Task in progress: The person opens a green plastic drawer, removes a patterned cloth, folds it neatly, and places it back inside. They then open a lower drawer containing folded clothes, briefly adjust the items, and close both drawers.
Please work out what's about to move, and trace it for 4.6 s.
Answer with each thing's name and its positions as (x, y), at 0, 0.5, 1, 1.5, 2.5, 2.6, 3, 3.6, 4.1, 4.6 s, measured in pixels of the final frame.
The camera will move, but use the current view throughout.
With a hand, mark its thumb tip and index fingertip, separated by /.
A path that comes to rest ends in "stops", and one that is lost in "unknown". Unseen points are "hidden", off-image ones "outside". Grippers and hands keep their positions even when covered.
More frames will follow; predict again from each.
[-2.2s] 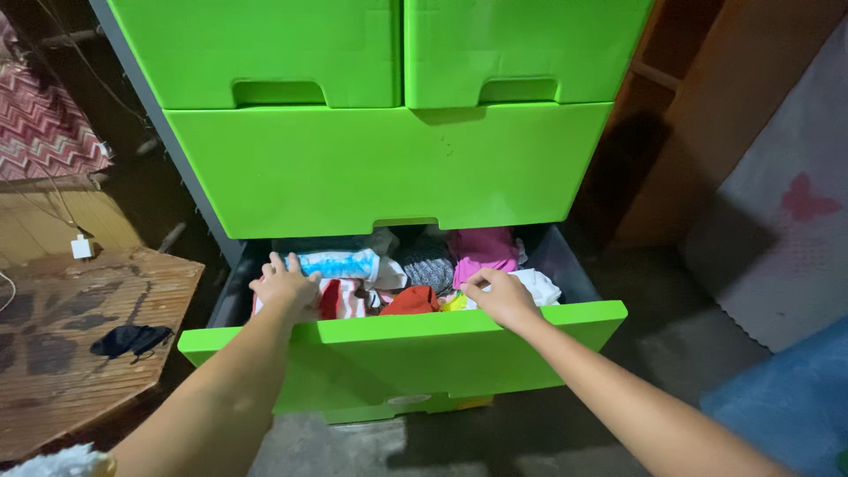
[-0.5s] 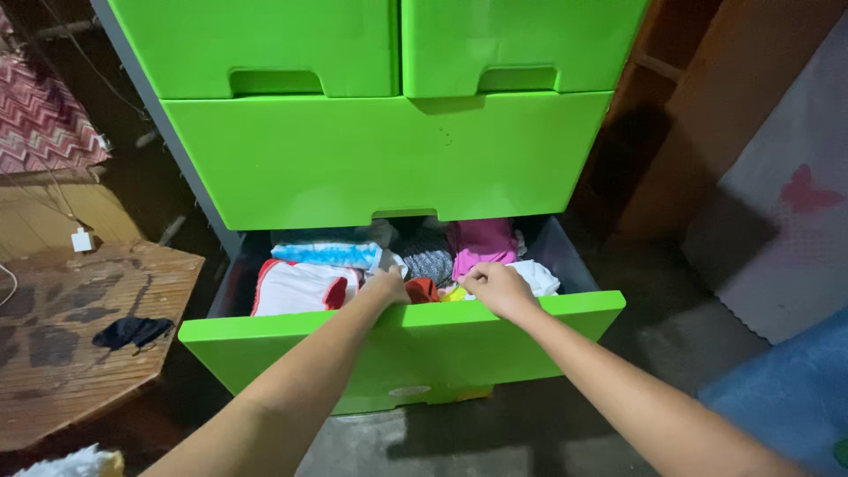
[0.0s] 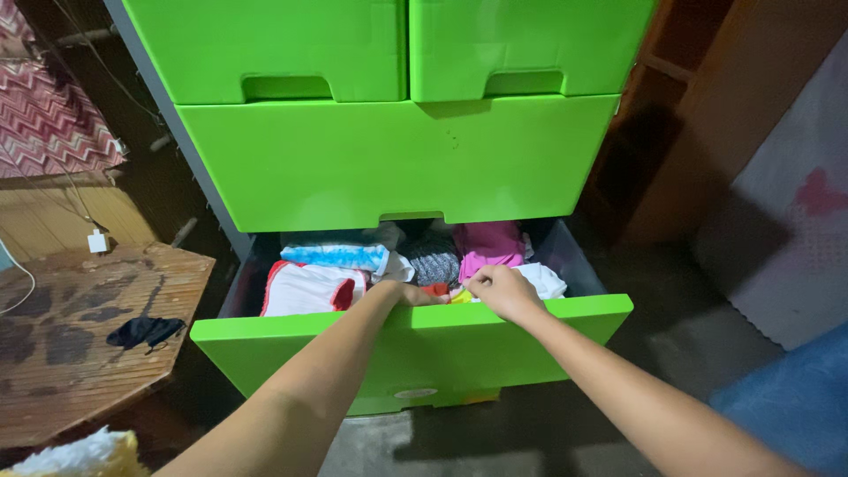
left hand: (448, 301)/(436, 314) (428, 296)/(413, 294) (401, 287)/(383, 287) (401, 285)/(384, 286) (379, 347)/(342, 297) (371, 347)/(327, 302) (367, 337)/(326, 302) stops
right hand: (468, 284)/(474, 289) (464, 293)/(474, 298) (489, 287)/(507, 297) (493, 289)/(510, 291) (473, 332)/(488, 311) (475, 328)/(489, 313) (476, 327)/(484, 316) (476, 323)/(481, 311) stops

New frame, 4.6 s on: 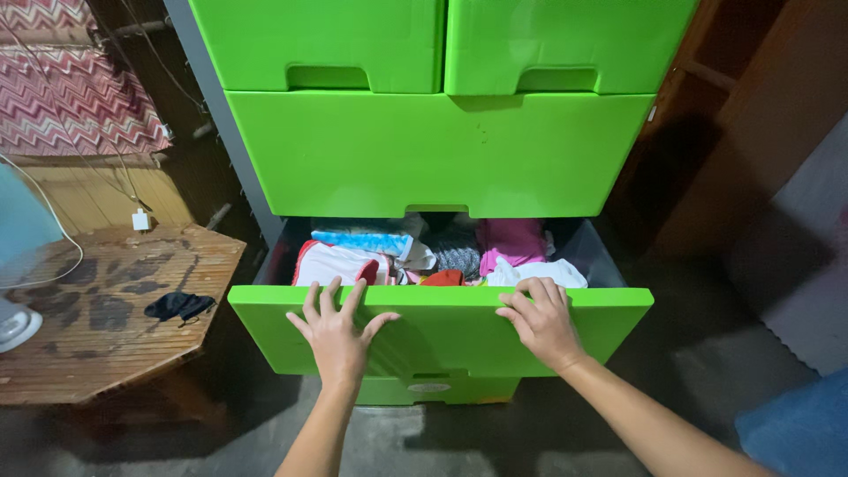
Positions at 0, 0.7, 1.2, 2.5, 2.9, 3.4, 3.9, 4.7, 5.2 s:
green plastic drawer with white and pink clothes: (440, 323) (441, 321) (442, 315) (440, 307) (443, 306) (442, 304) (441, 300) (439, 288) (438, 282)
left hand: (395, 318)/(362, 283) (396, 314)/(365, 279) (396, 305)/(366, 270) (397, 295)/(365, 261) (397, 294)/(376, 270) (397, 292)/(376, 270) (397, 288)/(377, 267) (399, 272)/(379, 252) (398, 266)/(379, 248)
right hand: (501, 313)/(506, 301) (498, 311)/(504, 298) (499, 304)/(505, 292) (496, 292)/(501, 281) (497, 290)/(502, 280) (496, 287)/(503, 280) (494, 282)/(503, 274) (489, 264)/(496, 259) (493, 260)/(501, 255)

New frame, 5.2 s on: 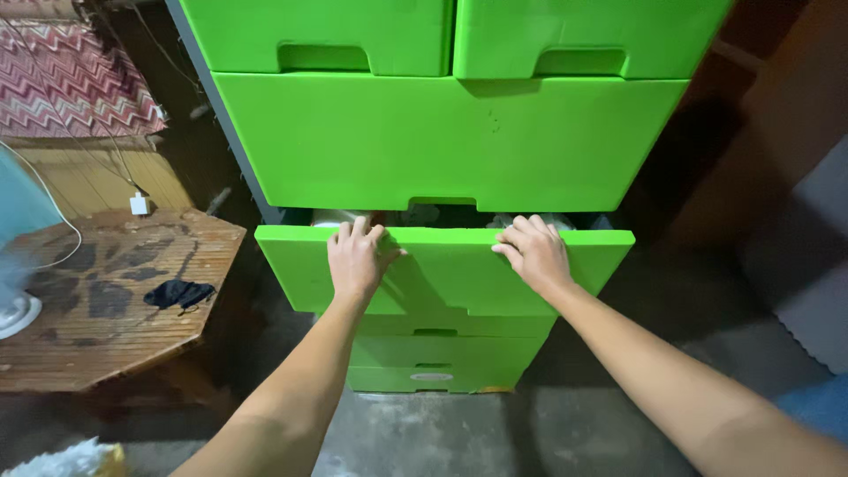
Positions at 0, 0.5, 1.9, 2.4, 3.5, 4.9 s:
left hand: (401, 254)/(382, 235) (402, 255)/(382, 235) (401, 250)/(383, 228) (404, 269)/(381, 226) (413, 280)/(379, 223) (414, 278)/(361, 235)
right hand: (497, 248)/(505, 243) (494, 247)/(502, 242) (489, 241)/(498, 236) (491, 239)/(501, 234) (498, 267)/(498, 235) (491, 291)/(497, 248)

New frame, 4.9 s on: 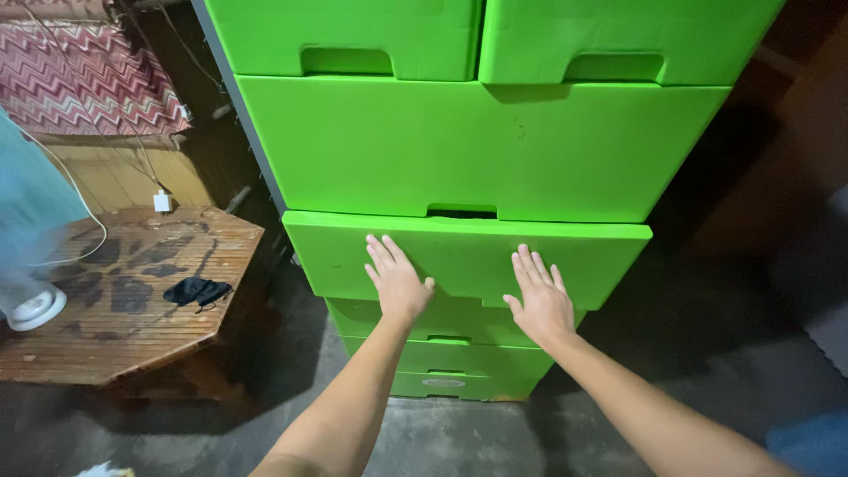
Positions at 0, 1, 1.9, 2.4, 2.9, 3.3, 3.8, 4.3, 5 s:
green plastic drawer with white and pink clothes: (460, 260) (459, 246) (461, 234) stops
green plastic drawer with red and blue clothes: (450, 323) (450, 323) (450, 323) (450, 323) (450, 323) (450, 323) (450, 323) (459, 319) (465, 312)
left hand: (431, 280)/(381, 235) (426, 265)/(386, 218) (415, 279)/(388, 228) (425, 294)/(388, 278) (378, 293)/(397, 316) (372, 300)/(400, 318) (379, 289)/(406, 295) (390, 284)/(404, 291) (459, 321)/(445, 271)
right hand: (508, 297)/(516, 254) (505, 273)/(512, 230) (500, 281)/(516, 239) (487, 302)/(501, 297) (482, 312)/(473, 325) (497, 320)/(467, 336) (499, 321)/(463, 335) (515, 326)/(467, 337) (512, 326)/(479, 348)

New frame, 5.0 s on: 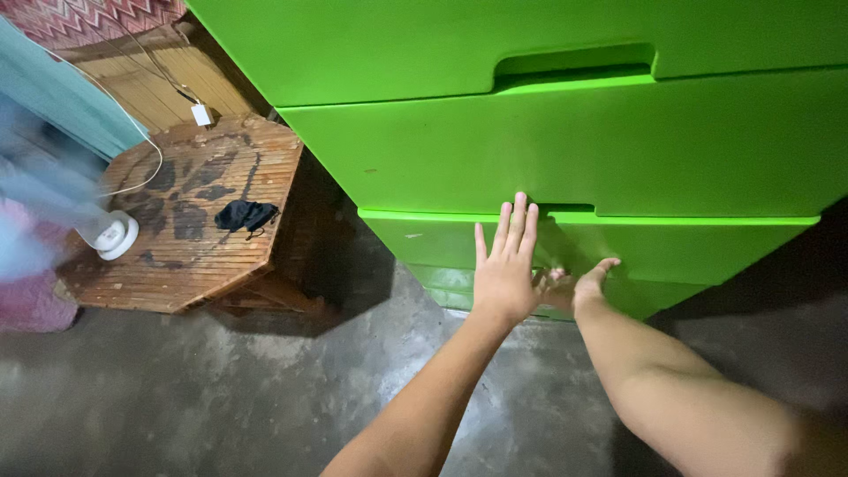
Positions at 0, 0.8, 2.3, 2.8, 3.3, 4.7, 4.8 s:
green plastic drawer with red and blue clothes: (554, 246) (568, 266) (570, 300) (568, 313) (568, 323) (567, 335) (566, 335)
left hand: (547, 279)/(528, 205) (544, 311)/(524, 236) (525, 350)/(521, 282) (528, 339)/(515, 278) (536, 335)/(514, 300) (536, 347)/(512, 310) (536, 347)/(513, 310)
right hand: (621, 260)/(569, 280) (620, 283)/(564, 279) (613, 327)/(546, 320) (612, 338)/(543, 330) (611, 347)/(542, 338) (610, 359)/(544, 352) (611, 360)/(542, 352)

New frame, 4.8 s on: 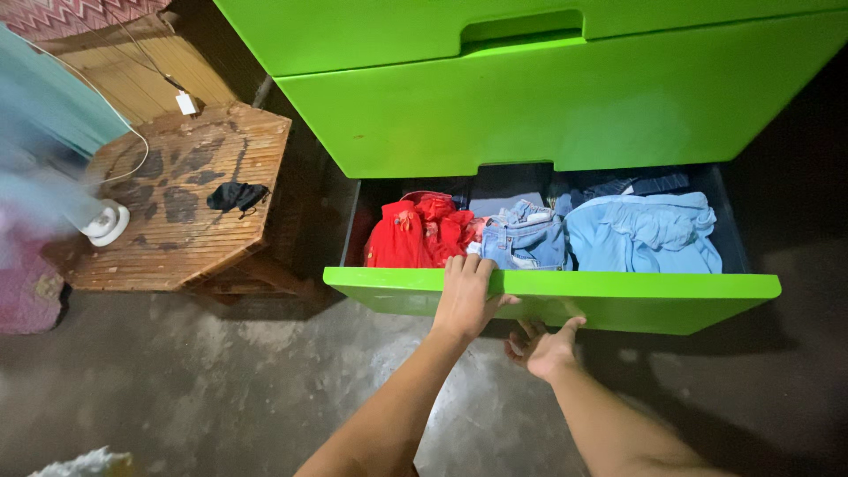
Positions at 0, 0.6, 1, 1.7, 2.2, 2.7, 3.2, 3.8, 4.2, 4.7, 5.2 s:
left hand: (515, 301)/(494, 268) (513, 304)/(492, 273) (513, 304)/(492, 276) (514, 307)/(494, 276) (513, 309)/(493, 278) (494, 273)/(482, 260) (496, 304)/(473, 271) (492, 314)/(481, 282) stops
right hand: (588, 318)/(525, 316) (594, 320)/(529, 318) (601, 319)/(540, 316) (597, 321)/(530, 318) (592, 323)/(538, 325) (593, 322)/(575, 323) (616, 325)/(569, 323) (611, 323)/(563, 312) (612, 325)/(555, 309) (609, 320)/(539, 302) (613, 328)/(542, 310)

